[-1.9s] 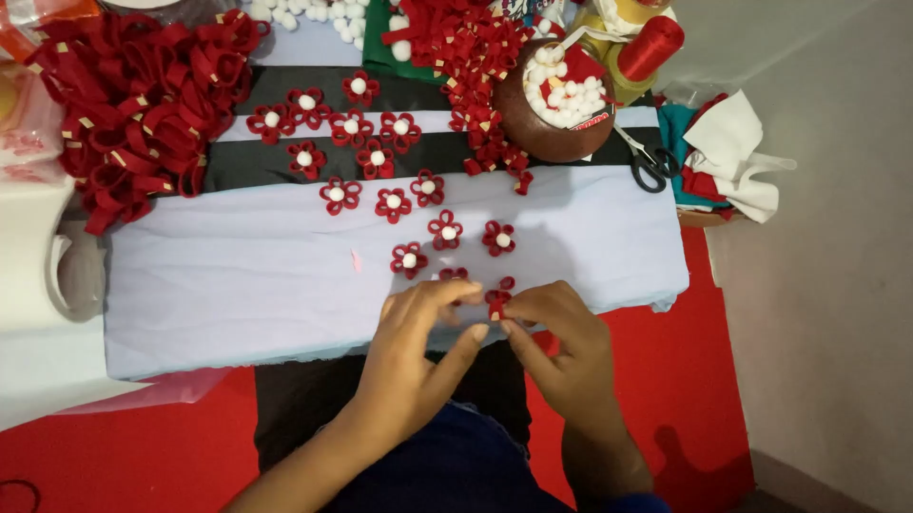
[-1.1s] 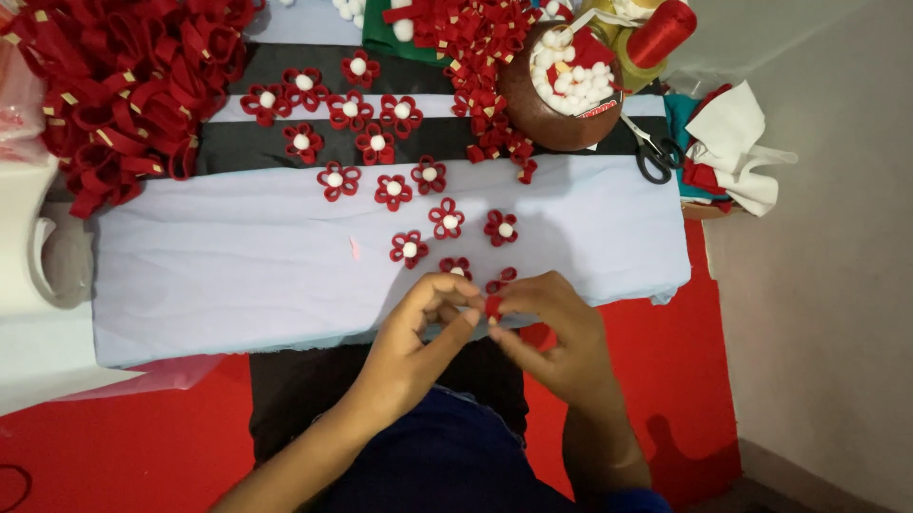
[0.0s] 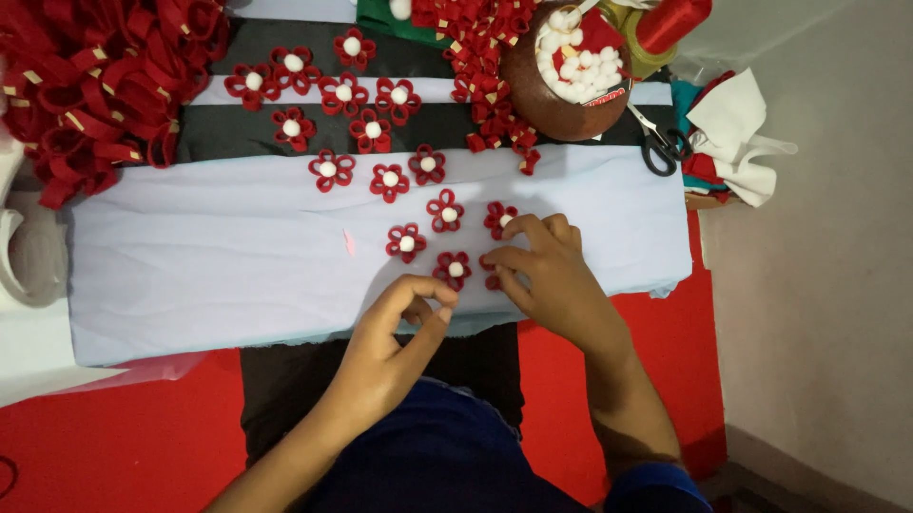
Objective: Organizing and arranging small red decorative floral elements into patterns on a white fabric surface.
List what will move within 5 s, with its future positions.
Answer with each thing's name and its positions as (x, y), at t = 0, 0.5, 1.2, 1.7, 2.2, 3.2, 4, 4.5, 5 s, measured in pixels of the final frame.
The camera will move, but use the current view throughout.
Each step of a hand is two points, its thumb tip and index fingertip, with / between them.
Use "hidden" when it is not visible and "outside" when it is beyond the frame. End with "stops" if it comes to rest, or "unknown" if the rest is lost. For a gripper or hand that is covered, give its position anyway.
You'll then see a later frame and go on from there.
red felt loop petal: hidden hidden hidden hidden hidden (508, 158) (495, 299) (552, 266) (521, 255)
left hand: (445, 312)/(453, 303) (443, 313)/(452, 306) (443, 312)/(452, 305) (434, 311)/(444, 304) (368, 266)/(368, 255) (354, 252)/(359, 241) (489, 306)/(485, 293) (487, 275)/(492, 268) (472, 274)/(483, 275)
right hand: (497, 268)/(485, 264) (492, 268)/(489, 272) (510, 268)/(491, 267) (526, 246)/(525, 241) (549, 182)/(540, 175) (513, 168)/(516, 158) (498, 318)/(500, 300) (556, 272)/(553, 269) (527, 261)/(518, 257)

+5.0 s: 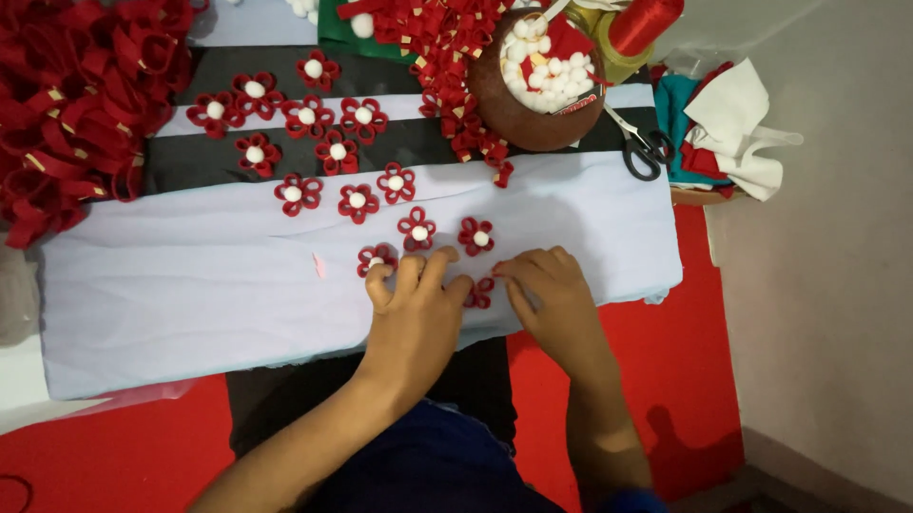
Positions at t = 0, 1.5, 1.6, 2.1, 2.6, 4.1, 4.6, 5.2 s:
red felt loop petal: (498, 271) (481, 276) (479, 275) (479, 276) (480, 273) (487, 285) (487, 285) hidden
left hand: (447, 293)/(458, 293) (481, 307)/(457, 290) (483, 308)/(458, 289) (478, 300)/(460, 285) (481, 302)/(460, 280) (469, 310)/(469, 280) (479, 306)/(471, 267) (213, 260)/(215, 250)
right hand: (504, 276)/(495, 273) (497, 271)/(484, 281) (498, 273)/(483, 281) (496, 275)/(485, 284) (498, 276)/(484, 277) (488, 309)/(489, 305) (504, 299)/(501, 296) (562, 102)/(551, 101)

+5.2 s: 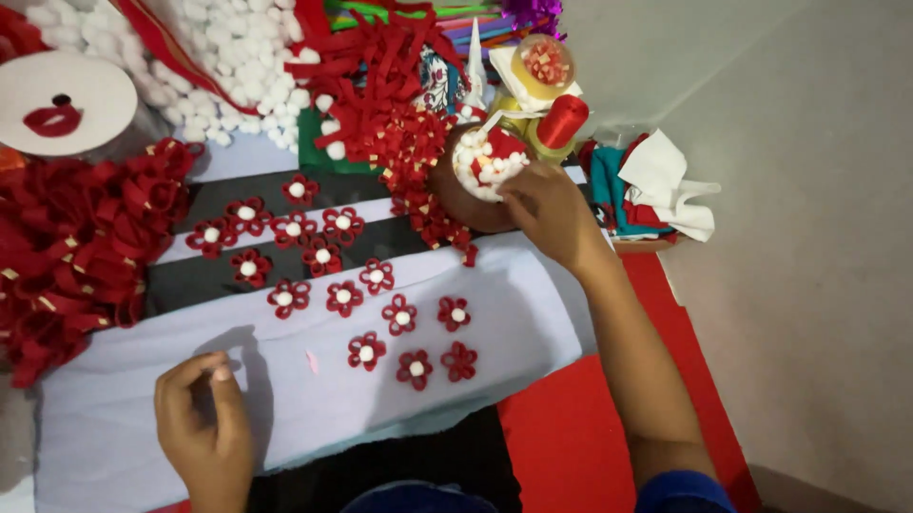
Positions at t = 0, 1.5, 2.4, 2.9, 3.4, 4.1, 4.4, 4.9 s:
left hand: (216, 371)/(217, 361) (237, 369)/(238, 359) (237, 369)/(241, 358) (239, 370)/(246, 360) (243, 373)/(248, 360) (246, 371)/(248, 359) stops
right hand: (507, 196)/(499, 196) (461, 373)/(455, 358) (491, 359)/(484, 356) (499, 337)/(493, 332) (499, 339)/(491, 335) (494, 332)/(485, 330) (483, 277)/(476, 267) (488, 284)/(489, 270)

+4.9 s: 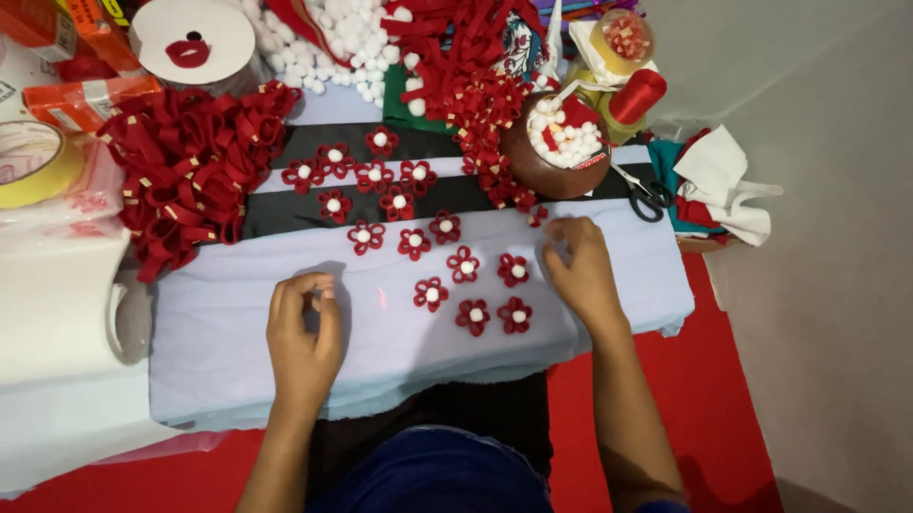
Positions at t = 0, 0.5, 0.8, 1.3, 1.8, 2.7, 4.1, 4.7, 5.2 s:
red felt loop petal: (534, 221) (534, 221) (535, 218) (536, 217) (558, 256) stops
right hand: (544, 246)/(546, 233) (568, 257)/(565, 249) (544, 235)/(534, 220) (543, 219)/(540, 217) (562, 256)/(561, 254) (555, 269)/(561, 254) (556, 215)/(554, 201) (541, 219)/(540, 211) (552, 226)/(538, 210)

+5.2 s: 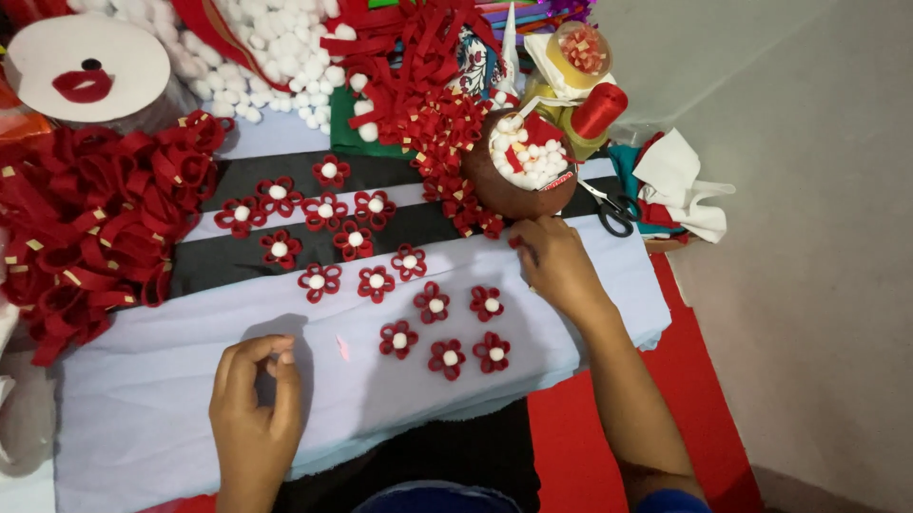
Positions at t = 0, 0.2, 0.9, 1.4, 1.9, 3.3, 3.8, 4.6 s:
red felt loop petal: hidden hidden (496, 229) (567, 284) (557, 296) (548, 292) stops
right hand: (526, 253)/(509, 236) (515, 245)/(511, 232) (487, 237)/(500, 227) (559, 292)/(566, 280) (562, 307)/(563, 296) (547, 297)/(549, 284) (542, 299)/(546, 283) (549, 263)/(537, 249)

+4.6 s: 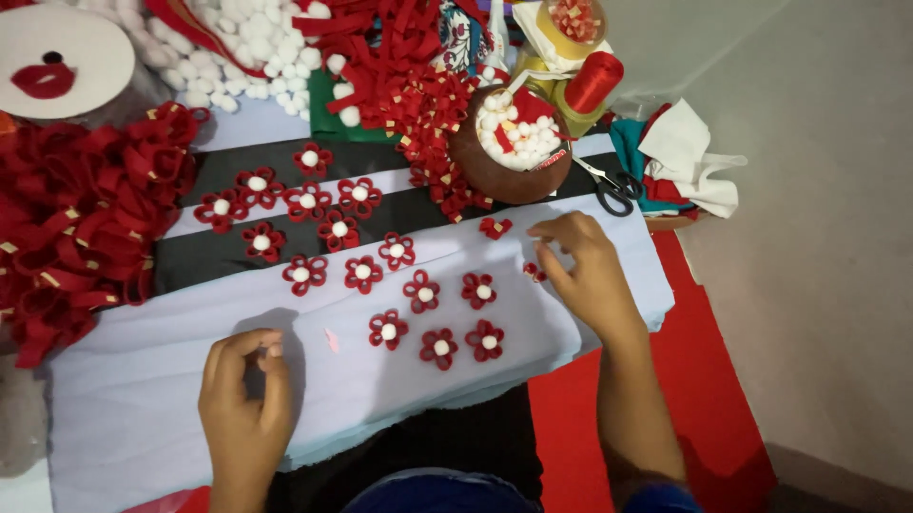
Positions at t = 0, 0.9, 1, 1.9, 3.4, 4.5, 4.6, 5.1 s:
red felt loop petal: (505, 225) (507, 227) (506, 228) (570, 277) (559, 291) (559, 301) (562, 300) (551, 288)
right hand: (541, 246)/(528, 232) (516, 234)/(505, 220) (508, 237)/(503, 225) (578, 280)/(562, 273) (558, 300)/(556, 278) (565, 311)/(548, 303) (563, 312)/(549, 302) (550, 295)/(546, 286)

